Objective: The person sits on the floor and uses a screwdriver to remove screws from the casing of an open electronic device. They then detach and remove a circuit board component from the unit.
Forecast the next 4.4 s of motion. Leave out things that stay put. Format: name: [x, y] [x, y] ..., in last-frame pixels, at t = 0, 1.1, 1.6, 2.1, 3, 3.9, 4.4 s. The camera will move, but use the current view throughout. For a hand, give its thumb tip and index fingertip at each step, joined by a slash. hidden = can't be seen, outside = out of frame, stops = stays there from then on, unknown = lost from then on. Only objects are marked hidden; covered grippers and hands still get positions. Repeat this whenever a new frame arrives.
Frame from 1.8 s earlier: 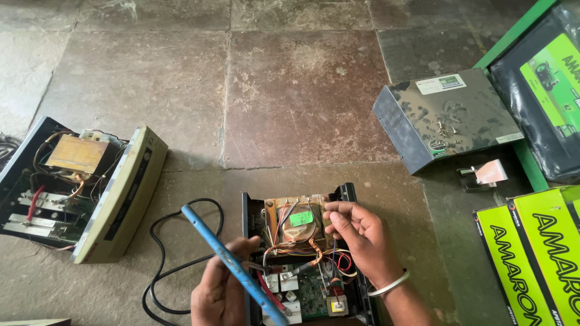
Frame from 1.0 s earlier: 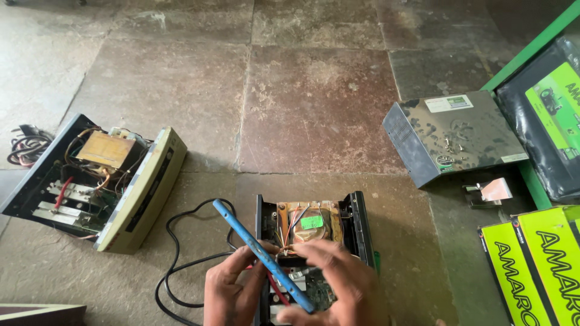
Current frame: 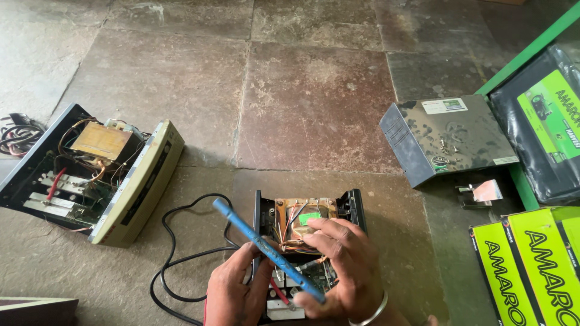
blue T-handle socket wrench: [269, 252] [242, 257] [250, 244] [251, 259] [250, 251] [253, 259] [256, 256]
right hand: [304, 292]/[318, 235] [373, 200]/[364, 198] [362, 208]/[352, 198] [327, 255]/[328, 241] outside/[239, 321] outside/[271, 296] [436, 224]/[461, 203]

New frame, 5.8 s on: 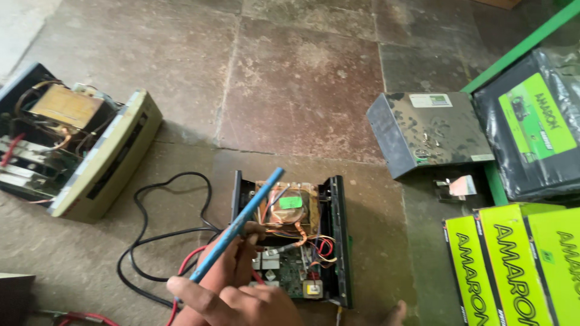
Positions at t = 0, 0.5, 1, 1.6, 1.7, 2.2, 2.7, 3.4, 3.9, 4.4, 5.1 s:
blue T-handle socket wrench: [232, 234] [232, 232] [238, 226] [238, 242] [239, 239] [240, 220] [240, 229] [240, 228] [233, 235] [222, 230] [232, 224]
left hand: [250, 238]/[247, 229] [253, 239]/[256, 229] [255, 239]/[249, 240] [256, 245]/[260, 241] [255, 243]/[259, 234] [248, 240]/[254, 234] [254, 240]/[259, 228] [255, 243]/[254, 233] [255, 243]/[255, 236] [257, 239]/[257, 238] [245, 244]/[251, 235]
right hand: [211, 315]/[182, 282] [415, 184]/[421, 177] [382, 179]/[382, 152] [339, 188]/[339, 179] [327, 224]/[323, 219] [288, 291]/[278, 268] [290, 316]/[289, 283] outside outside/[180, 272] [436, 171]/[436, 170] outside/[196, 232]

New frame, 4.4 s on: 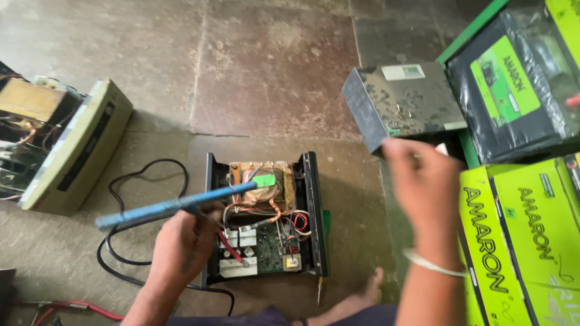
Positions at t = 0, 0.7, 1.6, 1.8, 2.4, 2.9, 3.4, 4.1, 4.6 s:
blue T-handle socket wrench: [181, 205] [188, 197] [196, 208] [200, 196] [181, 217] [120, 226] outside [127, 175] [119, 185]
left hand: [218, 213]/[219, 213] [207, 219]/[213, 211] [206, 219]/[211, 210] [214, 212]/[197, 223] [203, 217]/[209, 205] [170, 220]/[171, 202] [24, 199]/[27, 181] [122, 198]/[119, 176] [137, 198]/[108, 180]
right hand: [386, 139]/[388, 140] [123, 305]/[144, 201] [316, 165]/[319, 152] [308, 166]/[310, 153] [294, 179]/[297, 164] [303, 160]/[311, 145] [285, 171]/[290, 155] [303, 193]/[323, 170] [303, 190]/[322, 174]

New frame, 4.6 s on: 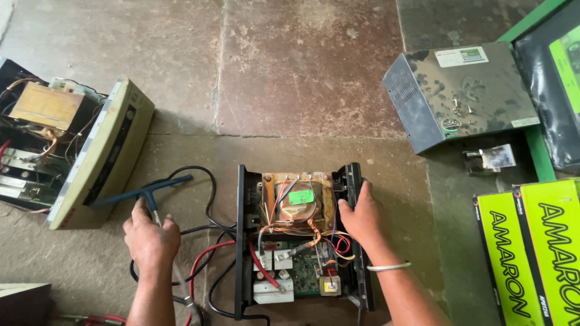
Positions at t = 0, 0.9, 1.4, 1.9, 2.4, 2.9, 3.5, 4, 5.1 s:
blue T-handle socket wrench: [152, 205] [147, 159] [146, 224] [180, 203] [212, 200] [224, 197] [224, 207] [228, 219] [214, 242]
left hand: [171, 217]/[142, 200] [168, 202]/[178, 197] [193, 238]/[206, 223] [211, 220]/[224, 207] [235, 218]/[245, 208] [239, 218]/[250, 211] [247, 218]/[249, 210] [251, 229]/[257, 229] [240, 261]/[250, 244]

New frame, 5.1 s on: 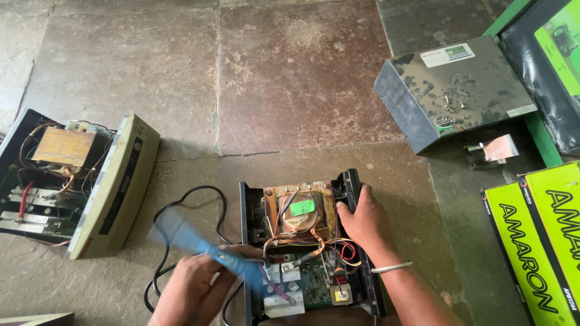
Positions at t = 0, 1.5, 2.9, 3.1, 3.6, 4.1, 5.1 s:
blue T-handle socket wrench: [217, 257] [179, 221] [176, 228] stops
green-handled screwdriver with yellow shaft: hidden [383, 321] [383, 321] [383, 321] [415, 264] hidden outside
left hand: [244, 274]/[253, 257] [181, 209]/[169, 204] [257, 288]/[249, 293] [262, 281]/[249, 278] outside/[303, 303] [311, 300]/[307, 283] [315, 310]/[309, 290]
right hand: [341, 203]/[361, 191] [338, 202]/[358, 190] [346, 216]/[362, 208] [362, 202]/[370, 200] [388, 190]/[394, 186] [357, 250]/[370, 197] [361, 259]/[369, 243]

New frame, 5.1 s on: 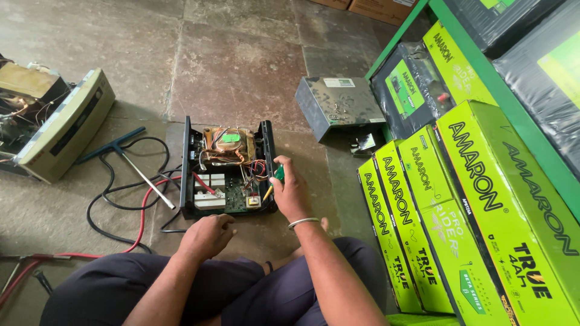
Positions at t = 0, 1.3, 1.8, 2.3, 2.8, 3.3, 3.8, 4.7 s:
left hand: [234, 232]/[231, 221] [235, 233]/[233, 222] [238, 235]/[234, 223] [248, 209]/[249, 199] [266, 198]/[266, 192] stops
right hand: [271, 178]/[277, 159] [268, 178]/[278, 164] [267, 166]/[284, 174] [266, 171]/[285, 181] [268, 185]/[285, 182] [266, 189]/[277, 181] [266, 182]/[284, 192] [266, 185]/[282, 187]

